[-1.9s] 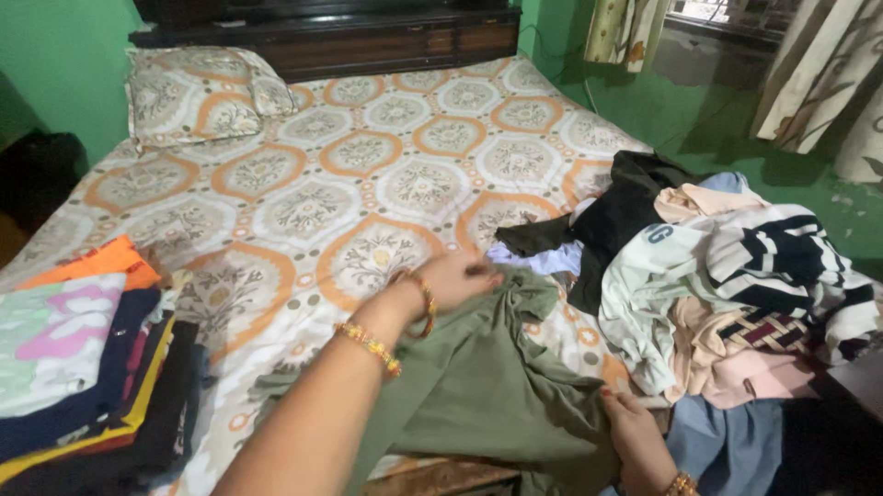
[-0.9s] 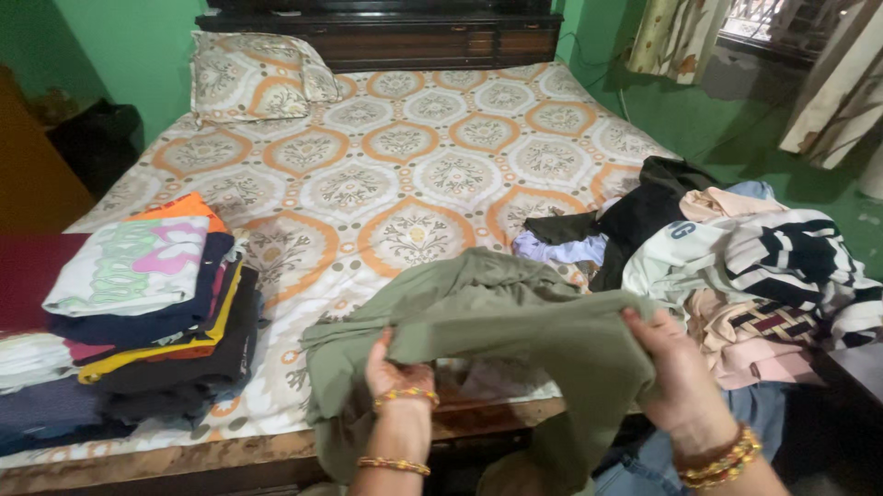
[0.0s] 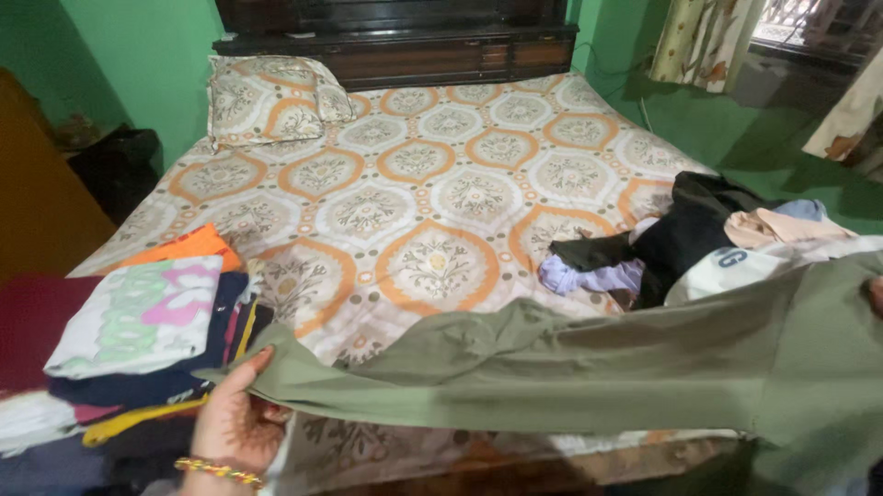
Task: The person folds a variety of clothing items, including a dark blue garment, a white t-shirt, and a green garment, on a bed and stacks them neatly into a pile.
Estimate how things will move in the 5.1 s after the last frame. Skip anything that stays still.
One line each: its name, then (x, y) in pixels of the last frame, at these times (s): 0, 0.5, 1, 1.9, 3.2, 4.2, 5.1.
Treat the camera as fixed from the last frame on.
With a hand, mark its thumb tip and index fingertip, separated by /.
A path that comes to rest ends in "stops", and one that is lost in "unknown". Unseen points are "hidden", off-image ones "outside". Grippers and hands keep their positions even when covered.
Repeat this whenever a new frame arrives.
olive green long-sleeved shirt: (566, 372) (487, 256) (472, 225) (463, 370) (454, 390) (448, 394) (460, 390)
left hand: (261, 356)/(269, 357) (271, 160)/(302, 157) (231, 216)/(255, 209) (255, 447)/(278, 430) (252, 463)/(257, 461) (248, 474)/(249, 480) (237, 483)/outside
right hand: (794, 310)/(781, 311) (699, 149)/(674, 150) (689, 208)/(686, 193) (691, 387)/(682, 370) outside (666, 399)/(668, 385) (691, 466)/(695, 462)

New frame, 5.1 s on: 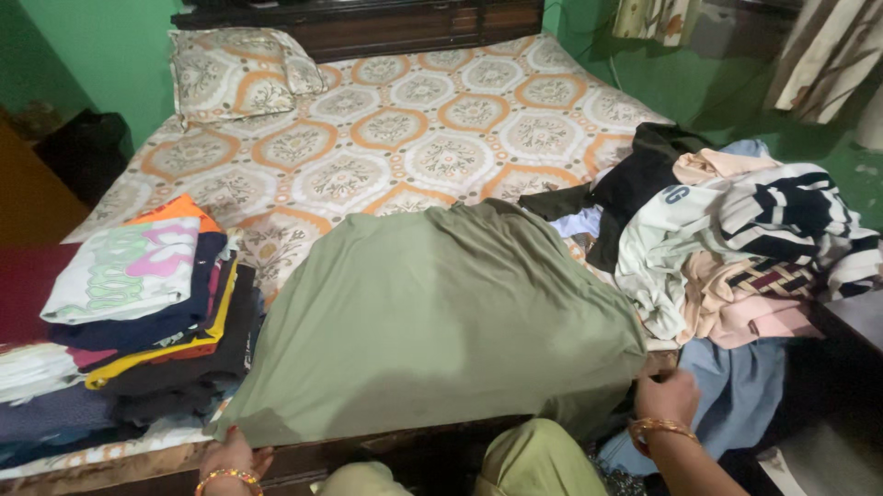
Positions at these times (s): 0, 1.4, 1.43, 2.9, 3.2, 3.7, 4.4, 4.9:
olive green long-sleeved shirt: (435, 324) (449, 357) (447, 357) (449, 303) (452, 307) (444, 306) (451, 289) (445, 299)
left hand: (233, 417)/(244, 430) (236, 442)/(252, 435) (233, 440)/(249, 433) (377, 347)/(381, 338) (445, 376)/(451, 369) (528, 403)/(516, 367) (438, 321)/(441, 329) (341, 353)/(333, 342)
right hand: (641, 374)/(645, 372) (700, 377)/(689, 358) (700, 369)/(689, 346) (617, 387)/(618, 380) (610, 392)/(607, 394) (580, 324)/(565, 324) (586, 283)/(570, 283) (601, 302)/(596, 302)

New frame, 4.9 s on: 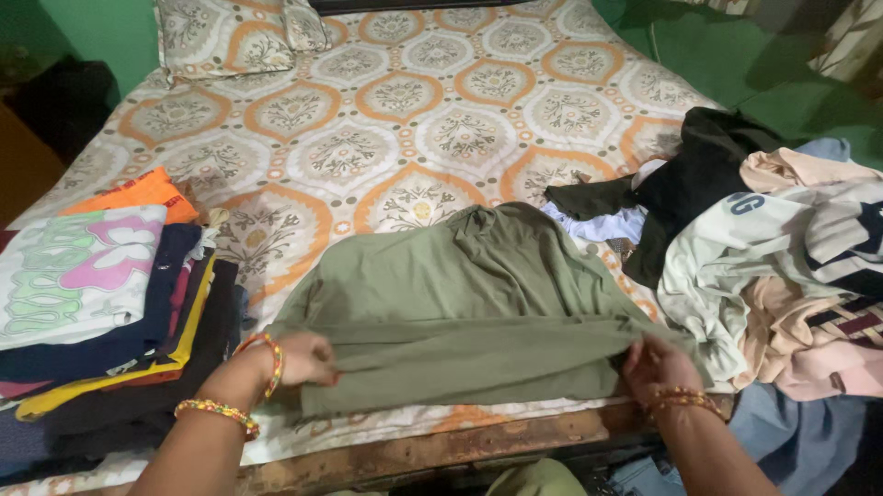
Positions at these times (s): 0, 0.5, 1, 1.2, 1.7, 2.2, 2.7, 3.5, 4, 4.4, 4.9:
olive green long-sleeved shirt: (462, 317) (461, 314) (458, 314) (472, 313) (461, 311) (465, 312) (464, 323) (473, 354) (456, 351) (450, 326) (442, 317)
left hand: (335, 379)/(326, 361) (322, 325)/(318, 324) (309, 251)/(304, 256) (313, 314)/(306, 317) (333, 339)/(316, 322) (351, 407)/(345, 354) (285, 390)/(308, 349) outside/(318, 426) (308, 358)/(298, 336) (311, 314)/(307, 311) (329, 272)/(343, 278)
right hand: (649, 328)/(642, 327) (654, 319)/(653, 323) (677, 316)/(671, 311) (652, 348)/(648, 342) (614, 347)/(629, 321) (540, 391)/(537, 342) (617, 396)/(593, 356) (666, 396)/(632, 387) (539, 347)/(510, 328) (505, 343)/(483, 320) (490, 350)/(472, 315)

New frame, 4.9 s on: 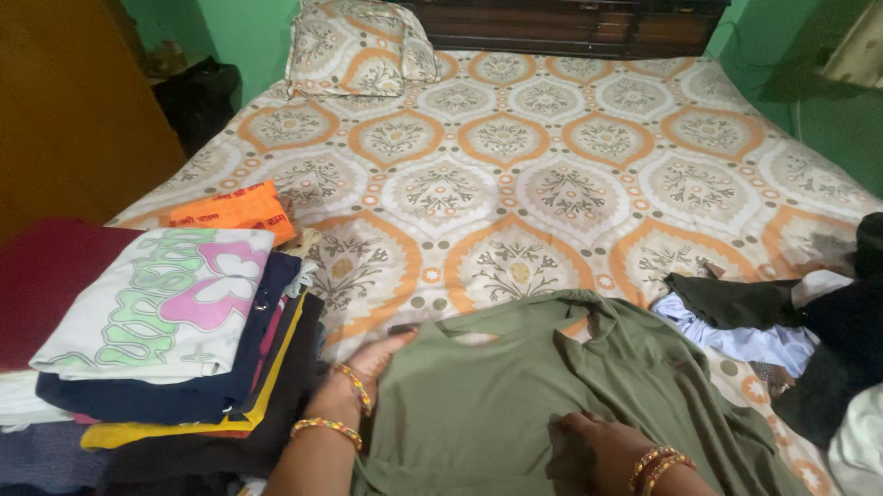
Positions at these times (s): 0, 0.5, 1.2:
olive green long-sleeved shirt: (531, 420) (524, 409) (516, 403)
left hand: (410, 334)/(421, 341) (372, 353)/(364, 315) (374, 331)/(346, 309)
right hand: (584, 477)/(564, 420) (590, 470)/(567, 419) (555, 300)/(549, 272)

